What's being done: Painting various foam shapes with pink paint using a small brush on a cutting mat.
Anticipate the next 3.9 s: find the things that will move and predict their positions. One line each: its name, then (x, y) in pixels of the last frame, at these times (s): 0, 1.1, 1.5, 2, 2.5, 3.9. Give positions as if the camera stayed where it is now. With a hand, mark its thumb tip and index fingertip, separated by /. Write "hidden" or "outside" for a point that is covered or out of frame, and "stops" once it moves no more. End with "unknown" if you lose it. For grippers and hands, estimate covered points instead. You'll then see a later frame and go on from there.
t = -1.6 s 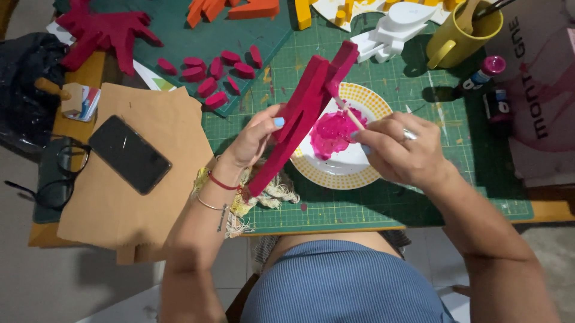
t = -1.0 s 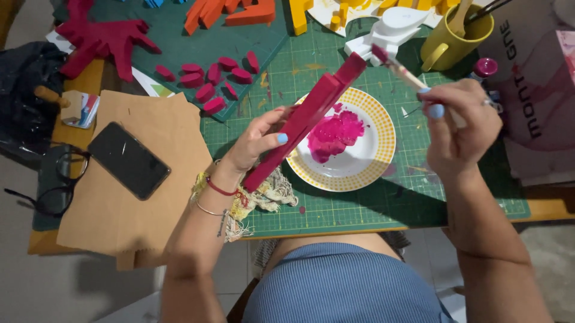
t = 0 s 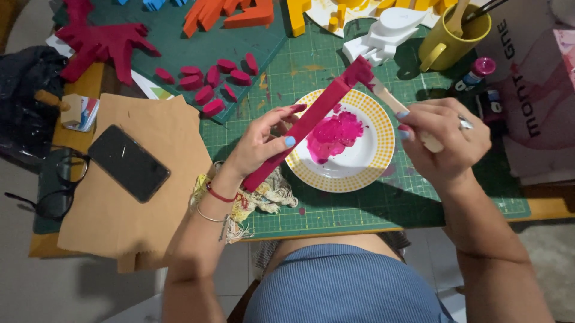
long pink foam letter shape: (307, 121) (297, 108) (299, 116) (290, 103) (293, 98) (286, 86)
small wooden-handled paintbrush: (399, 109) (390, 101) (377, 111) (371, 114) (332, 115) (361, 143)
left hand: (291, 138)/(300, 108) (281, 128)/(292, 103) (288, 133)/(295, 104) (275, 119)/(284, 99) (275, 114)/(286, 99) (266, 107)/(277, 93)
right hand: (406, 125)/(403, 115) (400, 116)/(389, 114) (385, 123)/(377, 121) (388, 126)/(376, 127) (347, 128)/(334, 126) (359, 146)/(346, 143)

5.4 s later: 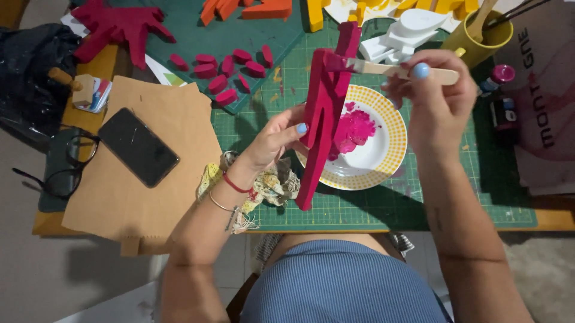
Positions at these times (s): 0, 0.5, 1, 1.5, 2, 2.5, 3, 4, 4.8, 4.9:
long pink foam letter shape: (327, 106) (327, 106) (326, 106) (324, 105) (322, 105) (322, 104) (316, 98) (314, 95) (307, 87) (307, 90)
small wooden-handled paintbrush: (394, 71) (398, 67) (386, 79) (402, 74) (385, 78) (393, 77) (367, 94) (400, 82) (478, 35) (483, 32)
left hand: (306, 127)/(321, 108) (307, 129)/(321, 113) (305, 127)/(322, 111) (303, 125)/(321, 110) (301, 125)/(320, 112) (300, 124)/(319, 109) (293, 116)/(311, 102) (296, 118)/(310, 103) (287, 109)/(300, 95) (287, 112)/(300, 96)
right hand: (418, 65)/(410, 67) (421, 62)/(411, 63) (412, 71)/(402, 71) (426, 67)/(416, 68) (409, 78)/(399, 79) (411, 78)/(401, 81) (373, 99)/(369, 101) (413, 81)/(406, 82) (503, 45)/(496, 32) (489, 35)/(491, 29)

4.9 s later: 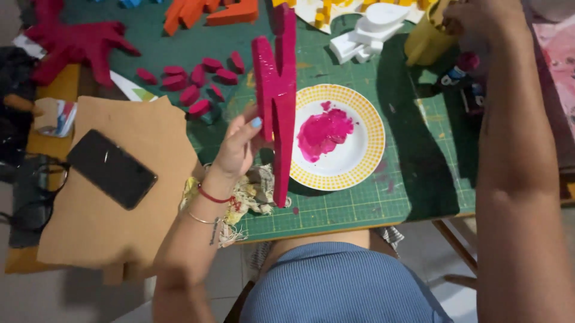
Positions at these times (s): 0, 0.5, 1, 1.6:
small wooden-handled paintbrush: (448, 20) (411, 64) (368, 115) (371, 123)
right hand: (454, 23)/(456, 17) (470, 16)/(481, 17) (365, 114)/(365, 115) (366, 124)/(371, 128)

